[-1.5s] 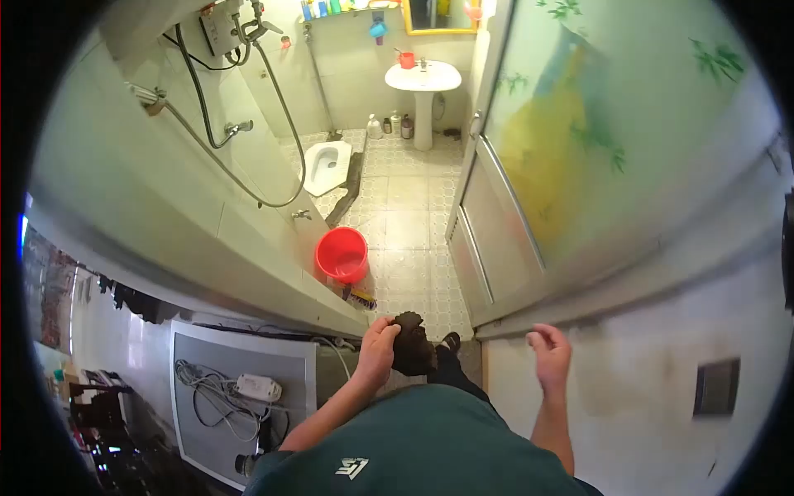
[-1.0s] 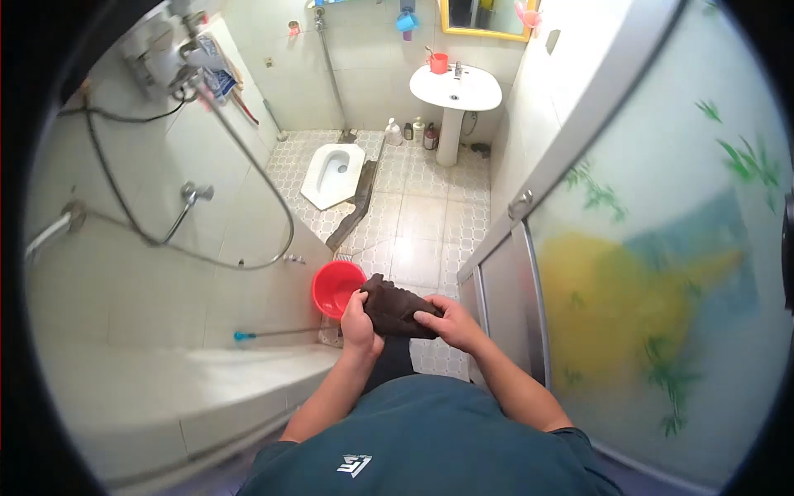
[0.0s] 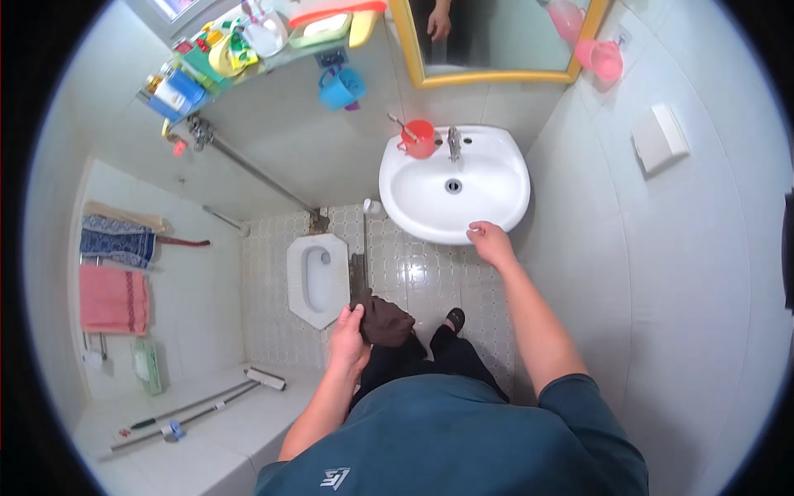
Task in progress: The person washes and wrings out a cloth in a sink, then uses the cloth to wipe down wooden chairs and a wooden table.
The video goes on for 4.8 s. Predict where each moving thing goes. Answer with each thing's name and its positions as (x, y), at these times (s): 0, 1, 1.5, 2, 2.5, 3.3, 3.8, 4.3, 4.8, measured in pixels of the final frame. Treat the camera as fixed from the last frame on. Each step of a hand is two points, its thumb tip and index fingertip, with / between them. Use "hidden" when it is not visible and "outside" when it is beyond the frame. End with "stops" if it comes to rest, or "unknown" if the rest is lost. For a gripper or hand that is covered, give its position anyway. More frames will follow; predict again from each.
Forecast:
dark brown cloth: (385, 321) (458, 188) (455, 182) (455, 176) (453, 185) (456, 186) (447, 185) (463, 194) (445, 196)
left hand: (358, 305)/(365, 298) (446, 175)/(450, 174) (440, 169)/(442, 170) (446, 160)/(448, 160) (455, 179)/(450, 176) (448, 171)/(455, 178) (440, 166)/(448, 172) (454, 178)/(463, 185) (430, 180)/(438, 187)
right hand: (468, 234)/(472, 228) (472, 140)/(476, 132) (461, 190)/(463, 187) (462, 185)/(462, 182) (451, 171)/(453, 176) (465, 168)/(468, 177) (454, 167)/(452, 179) (464, 173)/(467, 181) (453, 174)/(451, 183)

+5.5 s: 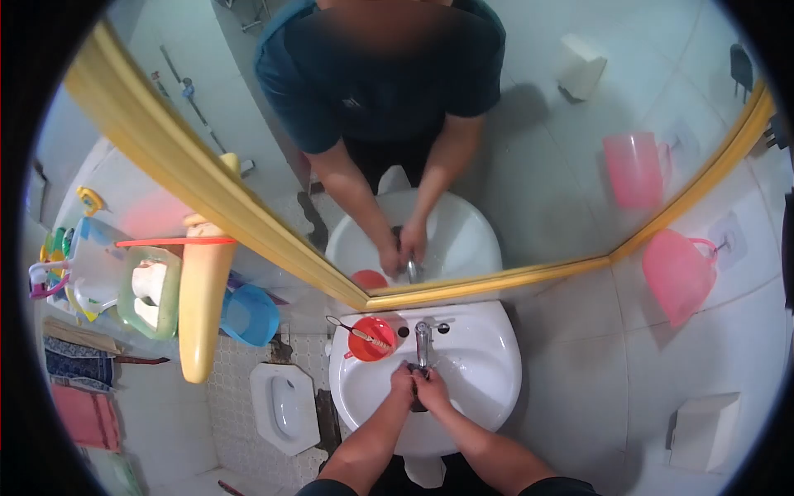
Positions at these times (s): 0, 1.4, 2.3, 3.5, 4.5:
dark brown cloth: (417, 391) (411, 386) (408, 379) (411, 387) (440, 413)
left hand: (407, 363)/(423, 364) (393, 365)/(406, 367) (407, 381)/(396, 377) (393, 398)/(388, 398) (422, 384)/(449, 388)
right hand: (415, 371)/(421, 372) (419, 377)/(416, 373) (420, 384)/(422, 378) (429, 386)/(431, 375) (441, 389)/(449, 372)

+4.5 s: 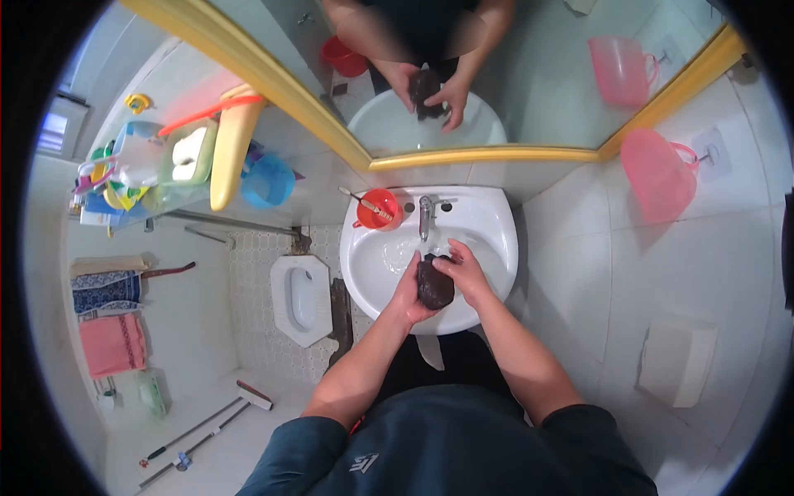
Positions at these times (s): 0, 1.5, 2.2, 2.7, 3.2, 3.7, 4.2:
dark brown cloth: (433, 283) (379, 288) (395, 292) (421, 263) (414, 294) (425, 297) (397, 300)
left hand: (418, 251)/(443, 258) (384, 289)/(388, 291) (395, 286)/(406, 290) (436, 296)/(426, 290) (428, 311)/(424, 305) (424, 295)/(418, 289) (422, 312)/(420, 314)
right hand: (435, 258)/(446, 246) (421, 270)/(435, 253) (407, 267)/(409, 262) (416, 264)/(422, 253) (431, 296)/(414, 272) (426, 312)/(438, 304) (409, 342)/(384, 306)

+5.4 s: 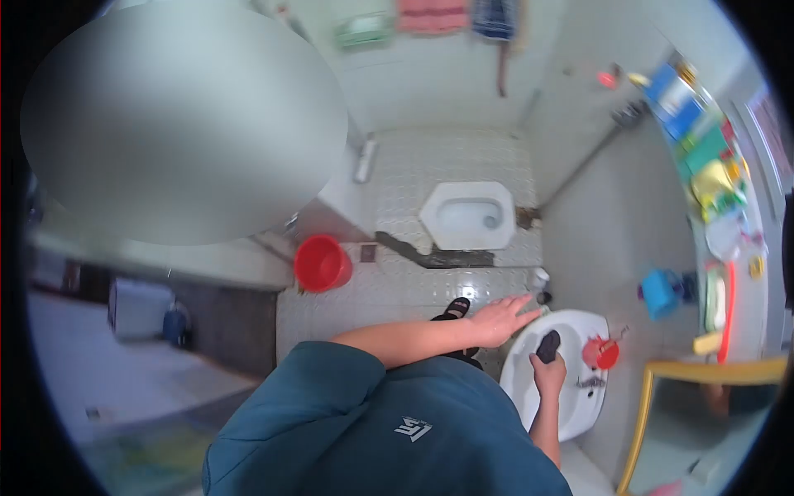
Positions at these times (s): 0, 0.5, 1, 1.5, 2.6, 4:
dark brown cloth: (547, 347) (349, 296) (251, 287) (205, 311) (123, 334) (112, 199)
left hand: (507, 329)/(537, 310) (349, 306)/(358, 301) (239, 285)/(241, 279) (192, 322)/(197, 321) (125, 341)/(125, 343) (108, 205)/(110, 204)
right hand: (533, 357)/(543, 355) (351, 299)/(351, 280) (262, 288)/(264, 280) (210, 293)/(217, 291) (120, 327)/(124, 324) (114, 191)/(118, 191)

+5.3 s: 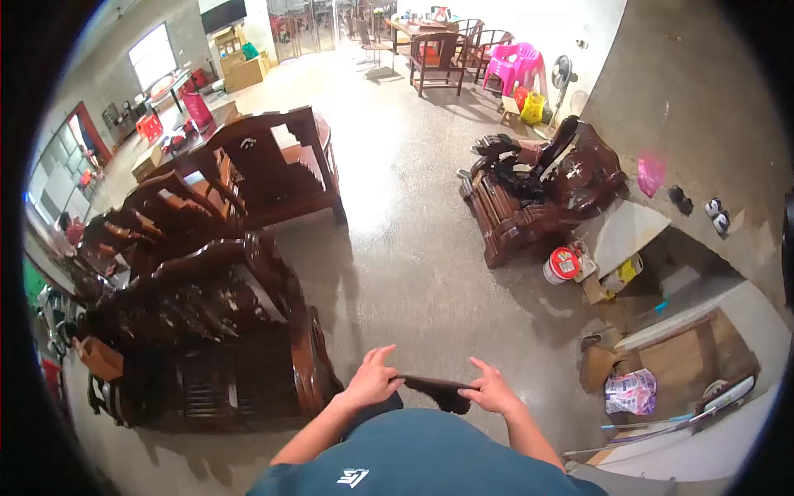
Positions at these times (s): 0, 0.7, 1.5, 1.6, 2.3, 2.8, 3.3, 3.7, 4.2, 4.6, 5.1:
dark brown cloth: (438, 392) (424, 146) (434, 63) (431, 57) (456, 44) (453, 28) (458, 26) (456, 32) (464, 32) (461, 31) (456, 31)
left hand: (401, 377)/(395, 370) (423, 137)/(426, 146) (442, 38)/(447, 43) (440, 36)/(446, 38) (432, 35)/(434, 37) (452, 24)/(455, 26) (442, 26)/(441, 27) (443, 31)/(442, 32) (442, 33)/(441, 34) (441, 31)/(441, 33) (452, 29)/(451, 30)
right hand: (462, 393)/(468, 392) (431, 150)/(427, 148) (448, 63)/(435, 61) (446, 58)/(434, 56) (464, 42)/(456, 42) (457, 28)/(452, 27) (456, 26)/(458, 27) (456, 34)/(455, 31) (464, 32)/(464, 32) (462, 31)/(462, 32) (458, 33)/(455, 30)

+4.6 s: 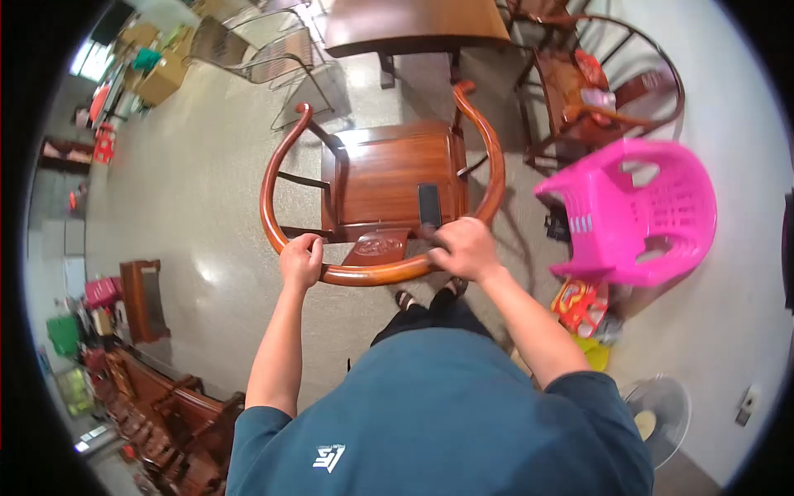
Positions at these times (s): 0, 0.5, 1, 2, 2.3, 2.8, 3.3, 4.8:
dark brown cloth: (438, 242) (387, 274) (491, 157) (461, 87) (455, 110) (462, 112) (482, 147) (268, 185)
left hand: (319, 240)/(319, 241) (366, 254)/(364, 254) (370, 244)/(367, 247) (364, 250)/(361, 245) (362, 247)/(360, 242) (358, 250)/(358, 244) (358, 250)/(357, 245) (312, 249)/(294, 242)
right hand: (434, 254)/(444, 242) (396, 296)/(384, 269) (492, 167)/(486, 155) (457, 78)/(459, 83) (458, 113)/(453, 110) (461, 115)/(460, 115) (478, 157)/(480, 150) (261, 183)/(260, 174)

